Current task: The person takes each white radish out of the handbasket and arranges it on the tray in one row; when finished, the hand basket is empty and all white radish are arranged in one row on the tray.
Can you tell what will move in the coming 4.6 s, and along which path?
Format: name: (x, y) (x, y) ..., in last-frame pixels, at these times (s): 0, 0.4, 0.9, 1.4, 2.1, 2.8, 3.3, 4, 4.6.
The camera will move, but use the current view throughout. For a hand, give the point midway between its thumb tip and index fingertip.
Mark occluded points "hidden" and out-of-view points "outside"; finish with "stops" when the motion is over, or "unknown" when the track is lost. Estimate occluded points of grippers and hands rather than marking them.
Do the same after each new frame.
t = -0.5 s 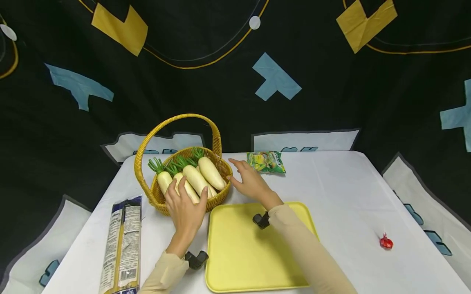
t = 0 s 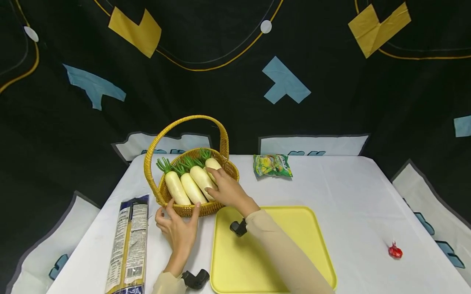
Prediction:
white radish with green leaves: (202, 180) (202, 180) (199, 178) (199, 178) (211, 171) (239, 216) (235, 248) (221, 252) (222, 252)
right hand: (201, 177) (196, 179) (195, 181) (196, 180) (208, 167) (239, 211) (234, 242) (222, 243) (229, 225)

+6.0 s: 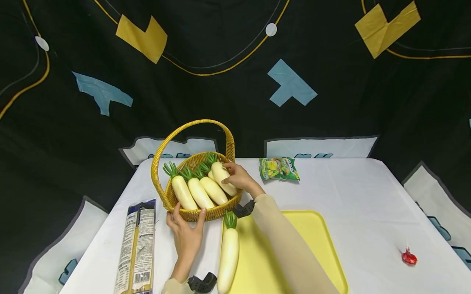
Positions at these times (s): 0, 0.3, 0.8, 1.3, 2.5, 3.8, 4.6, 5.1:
white radish with green leaves: (222, 177) (222, 178) (220, 180) (223, 177) (260, 242) (248, 255) (245, 261) (245, 261)
right hand: (217, 172) (216, 175) (215, 175) (221, 172) (259, 234) (247, 241) (226, 199) (189, 183)

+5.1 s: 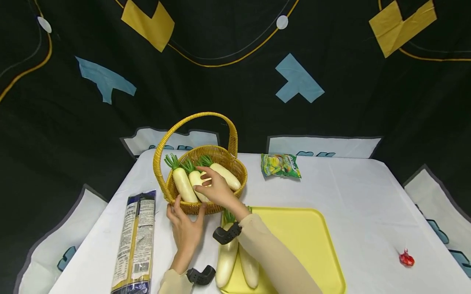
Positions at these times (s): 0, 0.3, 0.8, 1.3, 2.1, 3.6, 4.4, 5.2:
white radish with green leaves: (183, 185) (183, 185) (180, 180) (179, 180) (184, 176) (252, 204) (269, 244) (271, 253)
right hand: (191, 177) (182, 179) (177, 181) (173, 182) (178, 174) (250, 193) (263, 229) (260, 227)

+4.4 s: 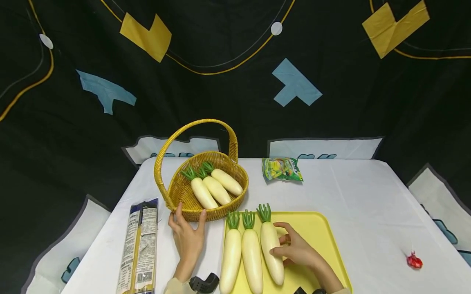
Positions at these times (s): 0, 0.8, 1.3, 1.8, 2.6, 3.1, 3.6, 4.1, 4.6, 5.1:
white radish with green leaves: (272, 249) (273, 259) stops
white radish with green leaves: (203, 193) (203, 193) (203, 193) (203, 193) (203, 193) (200, 187) (200, 186) (201, 186) (208, 179) (229, 175)
right hand: (265, 234) (262, 232) (251, 200) (214, 182) (199, 182) (195, 189) (195, 189) (197, 182) (206, 173) (227, 169)

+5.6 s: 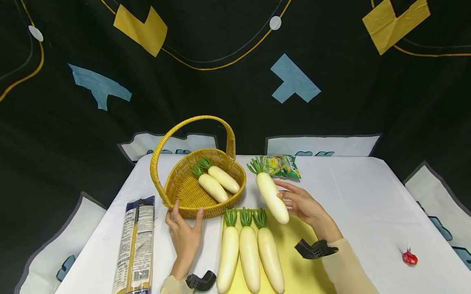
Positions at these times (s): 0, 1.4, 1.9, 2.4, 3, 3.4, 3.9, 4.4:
white radish with green leaves: (272, 196) (288, 255) (291, 256) stops
right hand: (270, 188) (281, 243) (282, 237) (287, 210) (262, 175) (231, 170) (211, 174) (208, 179)

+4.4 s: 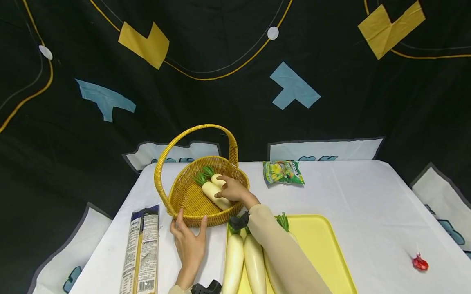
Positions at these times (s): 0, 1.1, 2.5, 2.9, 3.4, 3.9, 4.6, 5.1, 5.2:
white radish with green leaves: (215, 194) (212, 195) (205, 188) (227, 182) (297, 211) (313, 249) (310, 261) stops
right hand: (211, 186) (208, 193) (206, 184) (229, 178) (295, 205) (313, 241) (307, 248) (304, 232) (303, 227)

